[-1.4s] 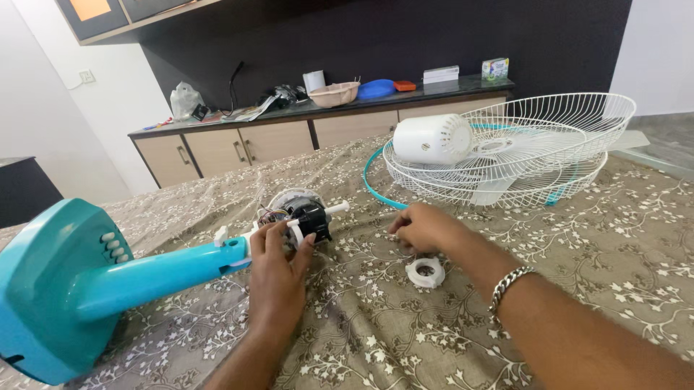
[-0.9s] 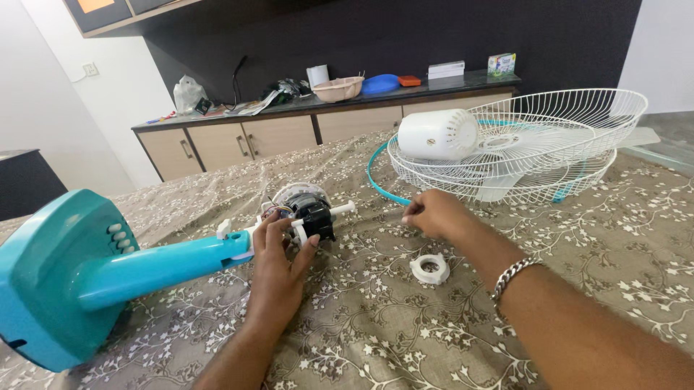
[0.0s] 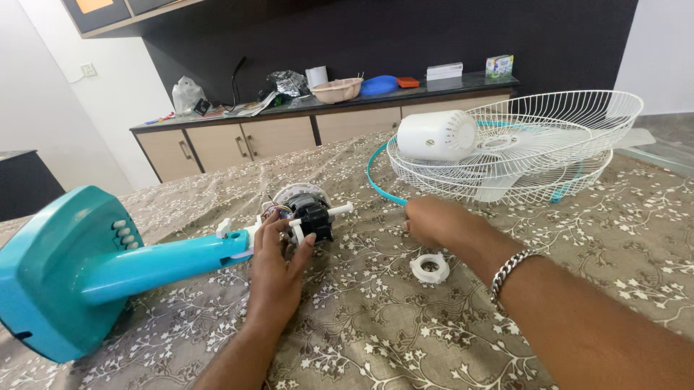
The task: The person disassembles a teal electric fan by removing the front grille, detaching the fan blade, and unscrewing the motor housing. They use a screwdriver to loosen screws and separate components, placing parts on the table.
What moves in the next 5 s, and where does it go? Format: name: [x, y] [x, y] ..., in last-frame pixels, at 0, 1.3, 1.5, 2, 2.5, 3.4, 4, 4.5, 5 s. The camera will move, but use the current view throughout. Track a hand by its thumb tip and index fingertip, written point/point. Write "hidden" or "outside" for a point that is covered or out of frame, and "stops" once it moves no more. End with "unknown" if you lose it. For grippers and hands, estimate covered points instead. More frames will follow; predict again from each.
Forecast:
green-handled screwdriver: hidden hidden hidden [435, 231] [435, 231] [435, 231] [422, 225] [396, 181] [315, 212]
left hand: [311, 235]/[289, 223] [313, 238]/[290, 221] [312, 238]/[290, 222] [313, 238]/[291, 223] [313, 238]/[292, 224] [314, 238]/[292, 224] [314, 235]/[288, 211] [315, 235]/[297, 208] [312, 237]/[294, 211]
right hand: [410, 226]/[415, 228] [305, 207]/[301, 203] [300, 216]/[303, 205] [298, 221]/[301, 210] [300, 219]/[301, 201] [300, 211]/[300, 196] [414, 234]/[420, 216] [390, 192]/[393, 191] [310, 218]/[313, 201]

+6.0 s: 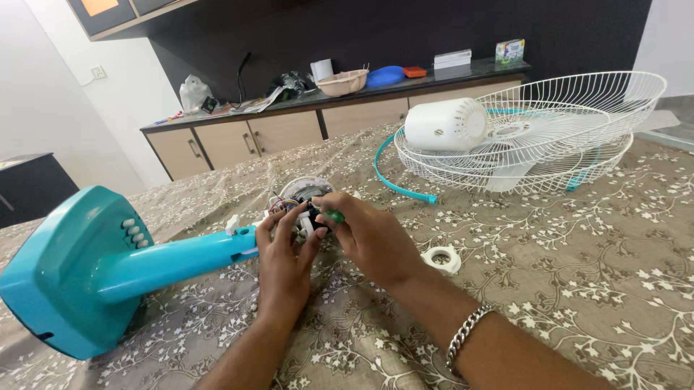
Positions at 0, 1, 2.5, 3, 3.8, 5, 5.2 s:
right hand: [327, 222]/[324, 200] [318, 224]/[304, 194] [298, 223]/[296, 207] [305, 230]/[286, 210] [307, 225]/[287, 194] [312, 222]/[294, 191] [310, 227]/[291, 199]

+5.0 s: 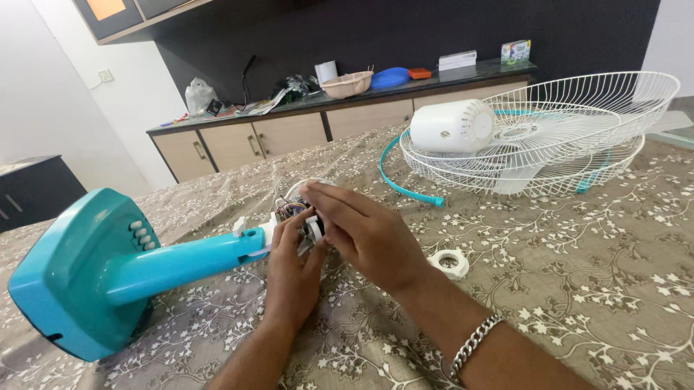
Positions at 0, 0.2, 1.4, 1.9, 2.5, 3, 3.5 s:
right hand: [319, 226]/[301, 194] [317, 231]/[299, 202] [308, 228]/[290, 208] [314, 224]/[289, 199] [306, 226]/[284, 200] [312, 229]/[289, 205] [316, 229]/[299, 209]

